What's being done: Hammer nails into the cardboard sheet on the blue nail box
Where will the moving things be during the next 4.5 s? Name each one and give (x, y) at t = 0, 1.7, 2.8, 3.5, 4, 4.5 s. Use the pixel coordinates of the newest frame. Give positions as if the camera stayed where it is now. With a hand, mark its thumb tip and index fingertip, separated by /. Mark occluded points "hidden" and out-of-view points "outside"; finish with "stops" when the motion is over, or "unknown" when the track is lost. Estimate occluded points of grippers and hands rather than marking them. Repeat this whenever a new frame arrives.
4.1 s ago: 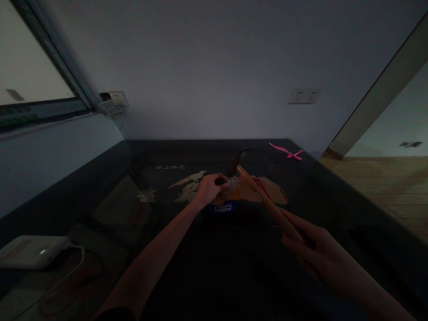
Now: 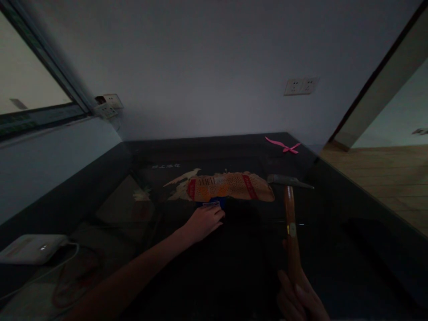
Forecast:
wooden-handled hammer: (291, 223) hidden (242, 183) (245, 186) (242, 190) (246, 187)
left hand: (220, 224)/(222, 220) (217, 180)/(217, 179) stops

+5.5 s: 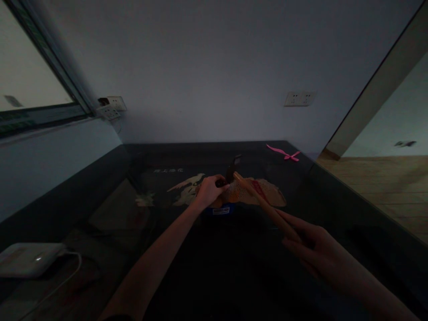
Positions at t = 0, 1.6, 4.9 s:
wooden-handled hammer: (258, 198) (264, 197) (288, 224)
right hand: (284, 240)/(275, 211) (283, 242)/(276, 215) (301, 275)/(297, 250)

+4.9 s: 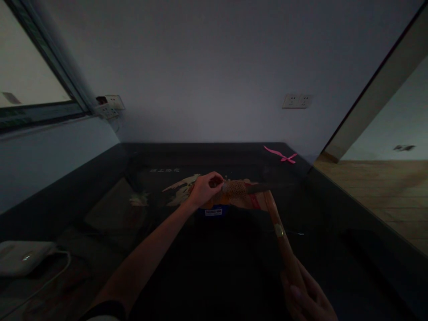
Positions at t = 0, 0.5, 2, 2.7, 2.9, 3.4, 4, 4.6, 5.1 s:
wooden-handled hammer: (278, 226) (253, 193) (251, 199) (250, 197) (251, 196) (252, 193) (249, 199) stops
right hand: (287, 278)/(286, 252) (277, 246)/(271, 210) (274, 243)/(269, 213) (271, 242)/(266, 213) (272, 242)/(268, 212) (273, 243)/(269, 213) (269, 242)/(264, 212) (272, 243)/(264, 212) (272, 245)/(263, 211)

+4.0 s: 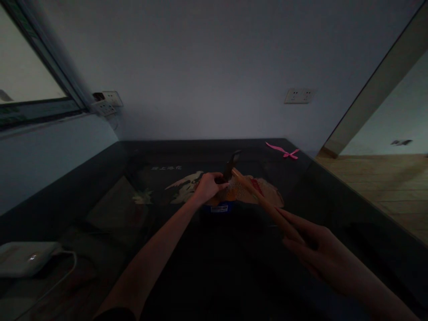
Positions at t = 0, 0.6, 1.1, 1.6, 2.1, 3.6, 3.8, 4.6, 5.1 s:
wooden-handled hammer: (257, 194) (257, 196) (258, 198) (272, 189) (249, 194) (345, 264) (377, 296) (337, 241) (304, 232)
brown cardboard sheet with red print: (239, 190) (239, 190) (239, 190) (239, 190) (239, 190) (237, 192) (237, 192) (274, 180) (290, 176)
blue nail box: (219, 208) (219, 208) (219, 208) (219, 208) (219, 208) (219, 208) (220, 208) (256, 196) (271, 189)
left hand: (227, 184)/(227, 183) (227, 185)/(227, 183) (228, 185)/(227, 184) (205, 178)/(205, 173) (218, 185)/(217, 180) (201, 213)/(199, 203) (211, 210)/(206, 193) (251, 197)/(242, 179) (266, 191)/(257, 174)
right hand: (280, 237)/(273, 208) (284, 238)/(273, 208) (284, 240)/(272, 206) (298, 246)/(287, 209) (273, 241)/(261, 206) outside/(318, 301) outside/(337, 299) (352, 262)/(338, 256) (301, 236)/(295, 226)

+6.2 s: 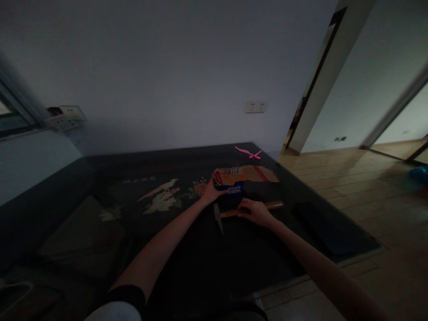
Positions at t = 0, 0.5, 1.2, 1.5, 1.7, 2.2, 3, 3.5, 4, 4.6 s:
right hand: (239, 215)/(238, 211) (241, 212)/(240, 208) (177, 228)/(180, 206) (179, 230)/(179, 209) stops

